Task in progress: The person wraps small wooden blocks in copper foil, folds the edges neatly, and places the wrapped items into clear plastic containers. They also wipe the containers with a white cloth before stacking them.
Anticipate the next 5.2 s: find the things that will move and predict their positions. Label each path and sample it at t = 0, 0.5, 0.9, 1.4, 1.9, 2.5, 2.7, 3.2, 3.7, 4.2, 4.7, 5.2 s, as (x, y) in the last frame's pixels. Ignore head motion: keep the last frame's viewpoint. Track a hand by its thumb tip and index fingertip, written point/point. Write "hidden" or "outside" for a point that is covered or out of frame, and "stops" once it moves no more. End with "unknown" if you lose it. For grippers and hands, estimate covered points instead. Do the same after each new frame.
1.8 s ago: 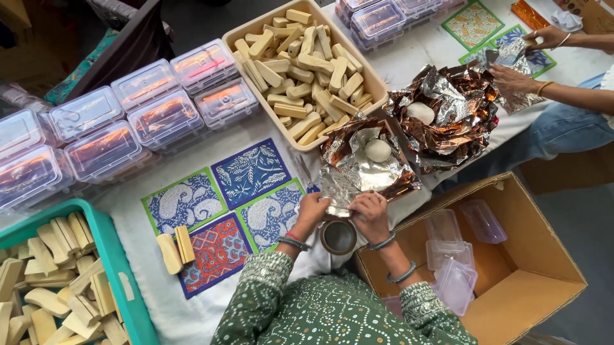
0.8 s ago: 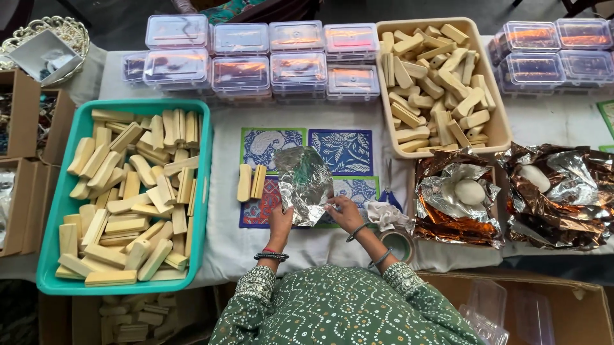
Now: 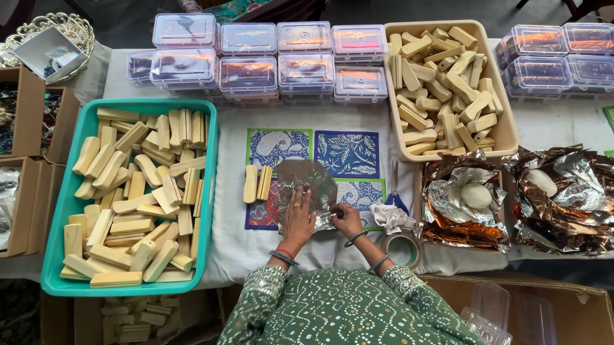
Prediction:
smooth wooden block: (250, 184) (250, 184) (250, 184) (250, 184) (250, 184) (251, 189) (250, 190) (298, 170) (303, 172) stops
left hand: (314, 212)/(307, 189) (315, 218)/(308, 192) (325, 222)/(311, 192) (326, 229)/(319, 189) (329, 232)/(319, 188) (334, 214)/(326, 187) (334, 209)/(326, 187) (332, 232)/(321, 187) (333, 234)/(325, 197) (332, 232)/(324, 199) (329, 220)/(322, 196) (316, 188)/(319, 176)
right hand: (330, 217)/(332, 210) (328, 181)/(324, 183) (320, 173)/(322, 161) (329, 172)/(335, 159) (325, 200)/(323, 179) (262, 189)/(247, 186) (255, 190)/(248, 189) (308, 182)/(303, 165) (311, 180)/(307, 165) (316, 165)/(314, 154) (318, 166)/(317, 164) (319, 167)/(318, 164)

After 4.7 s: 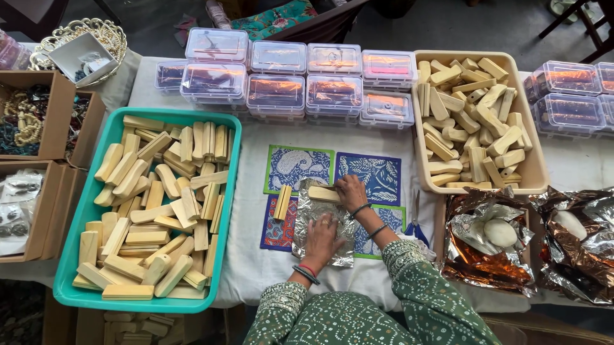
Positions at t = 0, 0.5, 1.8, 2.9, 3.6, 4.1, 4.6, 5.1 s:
copper and silver foil sheet: (323, 220) (315, 210) (334, 195) (340, 207) (339, 196) stops
smooth wooden block: (324, 194) (324, 191) (337, 185) hidden hidden hidden hidden hidden
left hand: (344, 244)/(338, 219) (332, 209)/(336, 198) (324, 190)/(335, 177) (336, 213)/(339, 192) (333, 212)/(339, 188) (331, 214)/(338, 188) (328, 213)/(337, 188) (316, 215)/(338, 190)
right hand: (336, 189)/(335, 186) (337, 189)/(337, 187) (349, 179)/(348, 177) (362, 215)/(354, 204) (357, 198)/(374, 191) (368, 203)/(364, 197) (369, 195)/(377, 185) (362, 188)/(362, 184)

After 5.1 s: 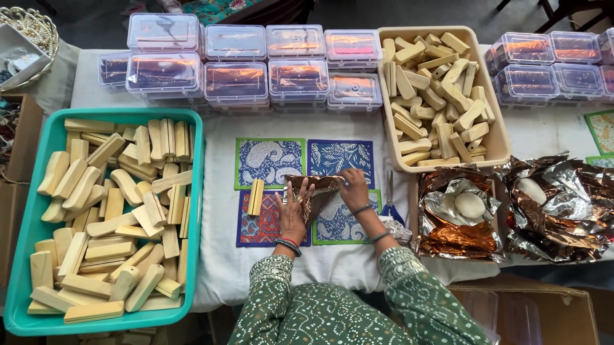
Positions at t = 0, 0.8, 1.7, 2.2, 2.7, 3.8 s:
copper and silver foil sheet: (316, 189) (305, 198) (307, 204) (309, 200) (310, 201) (304, 200)
left hand: (294, 210)/(314, 183) (320, 230)/(328, 211) (336, 236)/(335, 223) (293, 192)/(307, 194) (283, 192)/(297, 188) (299, 205)/(295, 197)
right hand: (338, 179)/(337, 175) (321, 188)/(318, 175) (322, 192)/(318, 179) (322, 192)/(318, 182) (323, 200)/(319, 189) (323, 202)/(319, 188)

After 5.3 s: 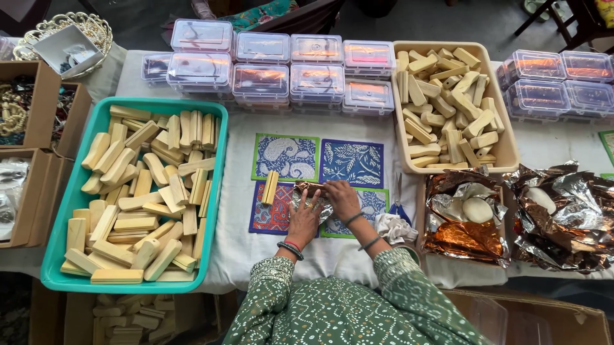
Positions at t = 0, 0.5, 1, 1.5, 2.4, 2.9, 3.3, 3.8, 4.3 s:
left hand: (316, 216)/(324, 203) (300, 198)/(294, 182) (323, 212)/(315, 197) (318, 203)/(311, 194) (340, 251)/(341, 229) (339, 253)/(340, 229) (338, 255)/(338, 231) (339, 256)/(339, 230) (341, 245)/(339, 221)
right hand: (327, 192)/(326, 184) (328, 195)/(323, 189) (333, 196)/(322, 180) (327, 193)/(326, 183) (327, 198)/(324, 189) (324, 198)/(322, 191) (324, 208)/(319, 201) (322, 209)/(323, 196) (325, 200)/(323, 185)

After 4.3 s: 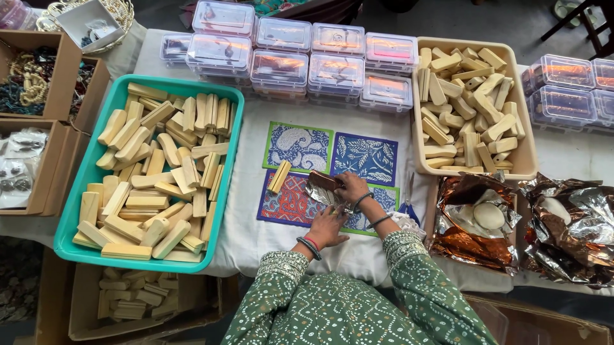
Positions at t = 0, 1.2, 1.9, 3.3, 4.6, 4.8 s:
copper and silver foil sheet: (323, 187) (320, 189) (340, 200) (270, 188) (253, 182) (253, 182)
grooved wooden block: (279, 176) (279, 176) (279, 176) (279, 176) (309, 180) (312, 182)
left hand: (347, 239)/(347, 214) (340, 238)/(338, 222) (324, 199)/(325, 188) (274, 206)/(266, 208) (298, 214)/(289, 192) (310, 208)/(309, 188)
right hand: (335, 192)/(335, 177) (331, 200)/(329, 183) (355, 209)/(363, 190) (312, 191)/(307, 173) (319, 186)/(315, 179) (307, 213)/(304, 199)

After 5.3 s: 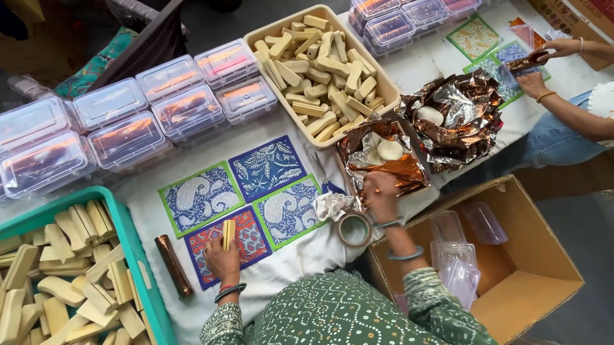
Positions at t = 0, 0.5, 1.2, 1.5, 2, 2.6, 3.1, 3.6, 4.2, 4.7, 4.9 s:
copper and silver foil sheet: (389, 171) (380, 172) (384, 168) (378, 171) (378, 170) (377, 169) (373, 157) (374, 150) (323, 139) (283, 183) (276, 191)
left hand: (233, 240)/(222, 238) (236, 246)/(222, 234) (235, 245)/(220, 234) (235, 246)/(220, 234) (235, 247)/(221, 235) (236, 247)/(221, 235) (235, 248)/(222, 237) (234, 249)/(220, 238) (237, 247)/(218, 238) (265, 239)/(258, 228) (265, 230)/(276, 228)
right hand: (368, 182)/(367, 175) (384, 176)/(385, 161) (372, 186)/(382, 170) (392, 164)/(392, 164) (399, 161)/(402, 160) (370, 150)/(373, 146) (383, 152)/(384, 152) (396, 147)/(397, 149) (362, 142)/(360, 148) (314, 176)/(312, 179) (306, 184)/(304, 186)

